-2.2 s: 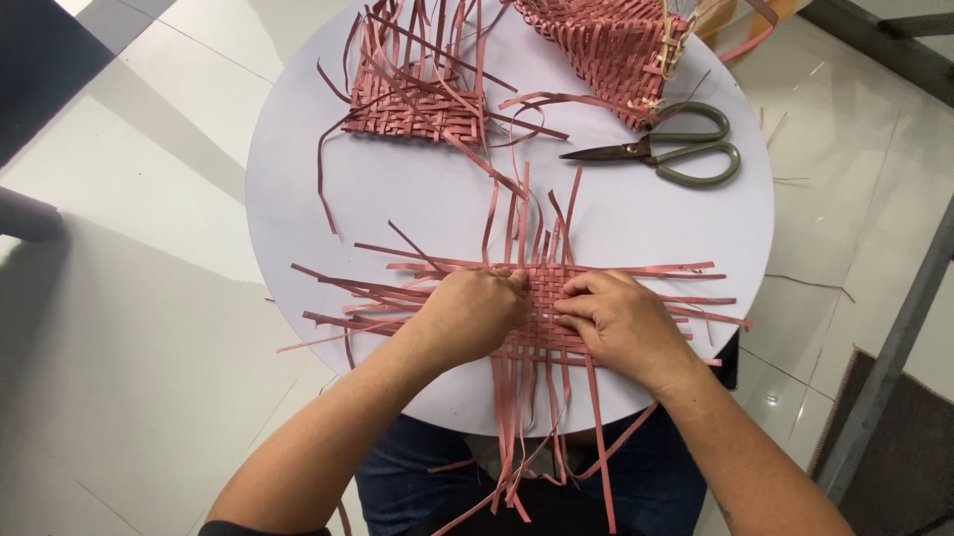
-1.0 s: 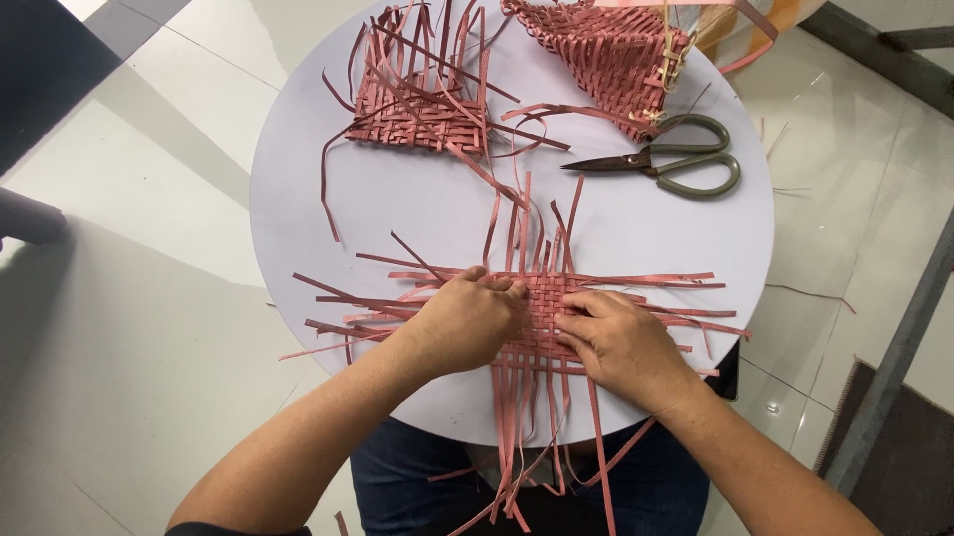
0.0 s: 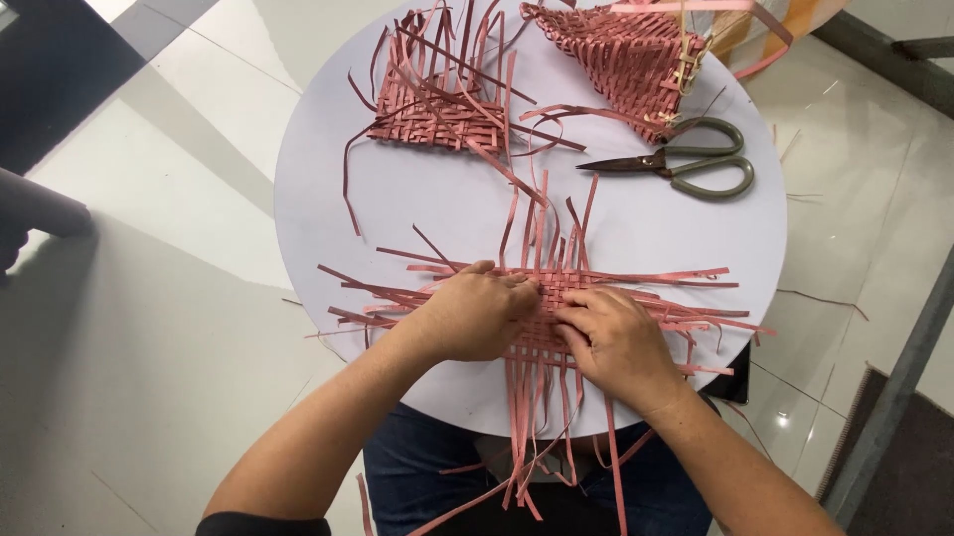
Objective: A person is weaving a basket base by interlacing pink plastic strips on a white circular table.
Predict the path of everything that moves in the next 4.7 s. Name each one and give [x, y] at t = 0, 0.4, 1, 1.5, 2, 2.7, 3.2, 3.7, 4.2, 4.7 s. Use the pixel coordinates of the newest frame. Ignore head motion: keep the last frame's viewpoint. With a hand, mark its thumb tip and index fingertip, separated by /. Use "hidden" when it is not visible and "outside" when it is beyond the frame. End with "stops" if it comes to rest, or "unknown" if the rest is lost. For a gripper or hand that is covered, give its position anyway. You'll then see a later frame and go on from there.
left hand: [521, 328]/[529, 309] [521, 329]/[530, 319] [524, 330]/[529, 319] [521, 323]/[520, 314] [518, 337]/[518, 325] [520, 336]/[532, 320] [525, 343]/[522, 323] [521, 338]/[526, 324] [526, 335]/[525, 320] [521, 336]/[526, 316]
right hand: [558, 326]/[556, 313] [580, 332]/[576, 322] [565, 334]/[565, 325] [549, 329]/[547, 318] [587, 331]/[582, 325] [570, 341]/[569, 336] [570, 341]/[568, 333] [561, 340]/[563, 332] [556, 339]/[561, 332] [566, 345]/[560, 330]

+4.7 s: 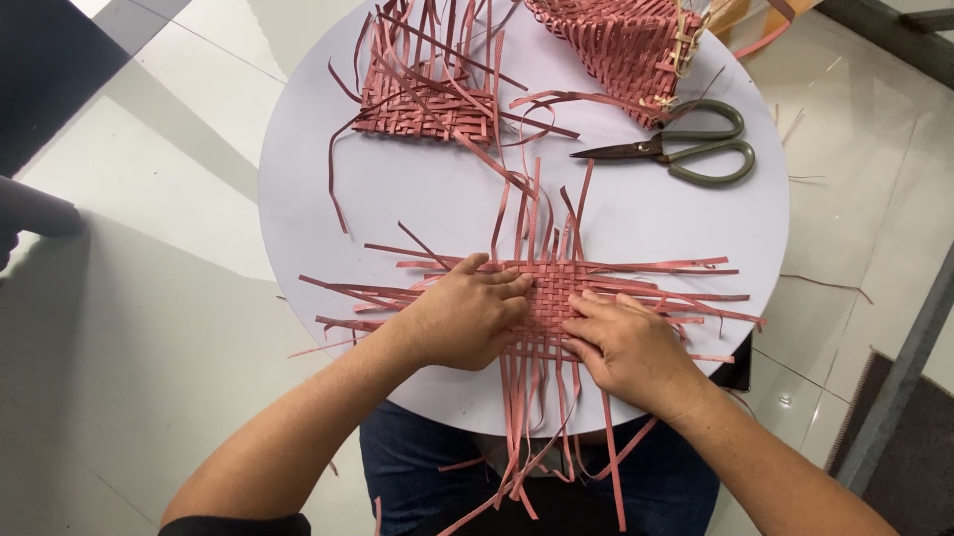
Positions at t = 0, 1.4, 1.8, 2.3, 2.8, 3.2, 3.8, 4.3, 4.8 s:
left hand: [520, 335]/[524, 313] [503, 356]/[536, 325] [504, 353]/[533, 325] [506, 353]/[535, 324] [503, 355]/[536, 324] [505, 350]/[532, 325] [521, 345]/[558, 328] [536, 348]/[551, 332] [522, 345]/[550, 332]
right hand: [567, 342]/[560, 327] [560, 360]/[556, 349] [552, 364]/[552, 350] [555, 357]/[555, 349] [556, 348]/[556, 344] [547, 347]/[549, 339] [583, 385]/[589, 362] [569, 356]/[567, 344] [571, 346]/[563, 342]

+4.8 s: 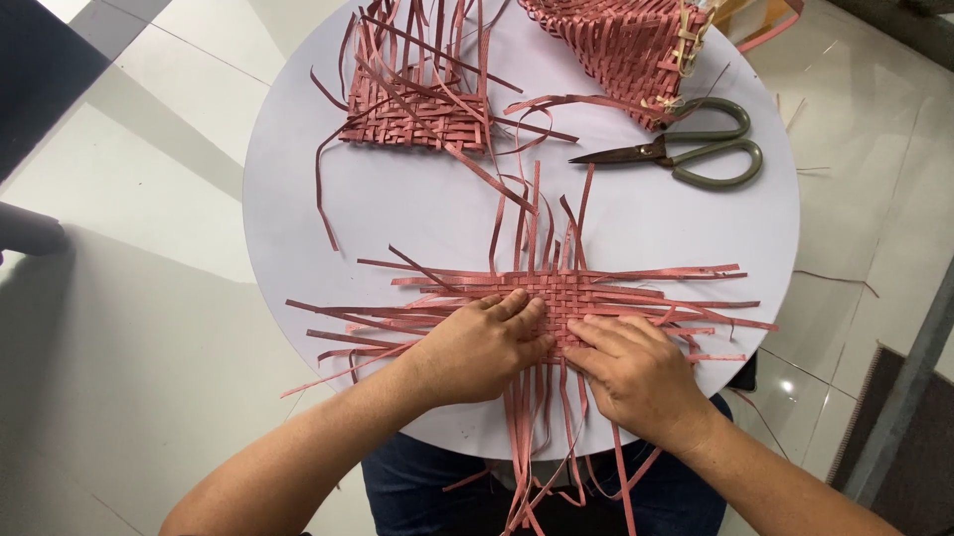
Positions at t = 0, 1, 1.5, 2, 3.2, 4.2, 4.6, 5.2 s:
left hand: [522, 357]/[551, 342] [573, 323]/[608, 301] [579, 321]/[593, 297] [580, 320]/[591, 297] [569, 314]/[580, 299] [524, 344]/[509, 303] [548, 351]/[560, 290] [571, 335]/[597, 298]
right hand: [573, 358]/[565, 353] [595, 391]/[609, 361] [594, 390]/[601, 361] [589, 386]/[595, 359] [594, 347]/[591, 322] [586, 345]/[584, 318] [587, 350]/[581, 321] [593, 348]/[603, 310]

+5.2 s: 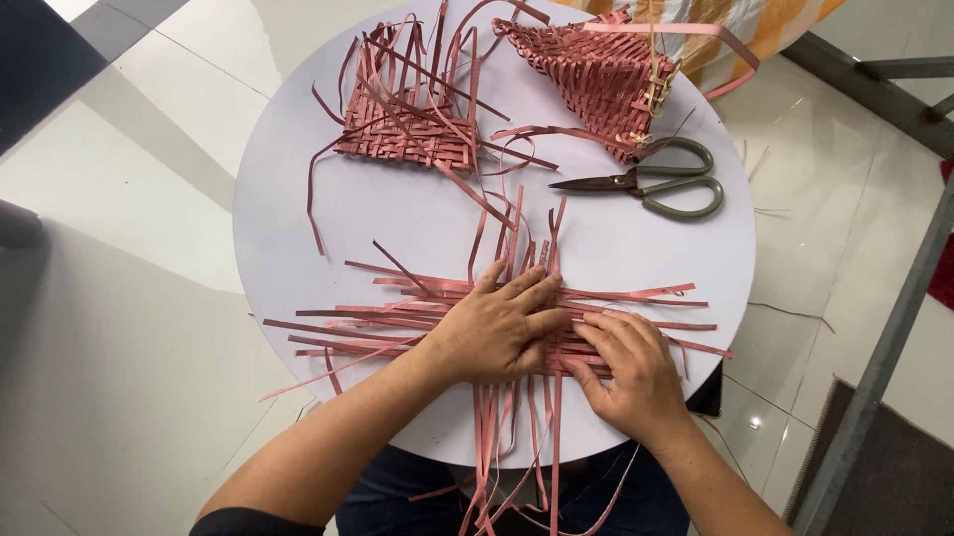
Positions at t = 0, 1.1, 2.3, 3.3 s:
right hand: [565, 361]/[576, 325] [547, 373]/[559, 325] [632, 291]/[639, 278] [674, 91]/[677, 86]

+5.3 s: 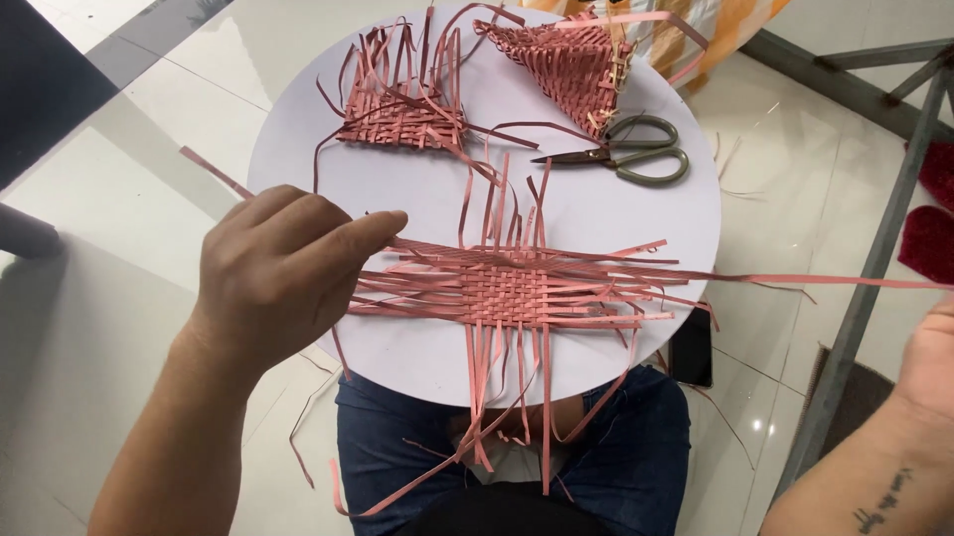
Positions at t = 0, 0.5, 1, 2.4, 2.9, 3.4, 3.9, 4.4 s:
long pink plastic strip: [656, 271] [593, 218] hidden hidden hidden hidden hidden hidden
long pink plastic strip: hidden hidden hidden hidden hidden hidden [534, 357] [509, 334]
left hand: [373, 225]/[399, 226] [393, 47]/[409, 55] unknown

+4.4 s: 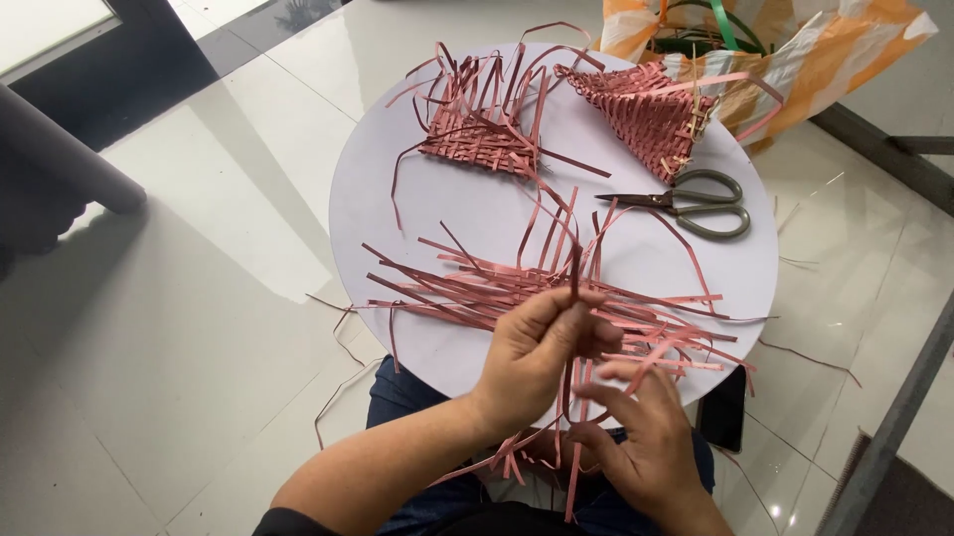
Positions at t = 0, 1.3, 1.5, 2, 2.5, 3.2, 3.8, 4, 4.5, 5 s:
long pink plastic strip: [571, 357] [646, 350] [711, 312] [745, 345] [758, 344] [753, 309] [732, 314] [722, 295] [703, 285] [709, 288]
left hand: [580, 313]/[605, 301] [603, 352]/[612, 336] [573, 296]/[578, 286] [573, 323]/[595, 301] [570, 327]/[590, 302] [572, 329]/[592, 304] stops
right hand: [577, 427]/[577, 391] [617, 375]/[602, 355] [718, 327]/[703, 304] [633, 291]/[613, 275] [652, 269]/[638, 277] [650, 270]/[634, 261] [650, 270]/[632, 264] [628, 269]/[614, 267] [601, 258]/[603, 265] [613, 274]/[604, 276]

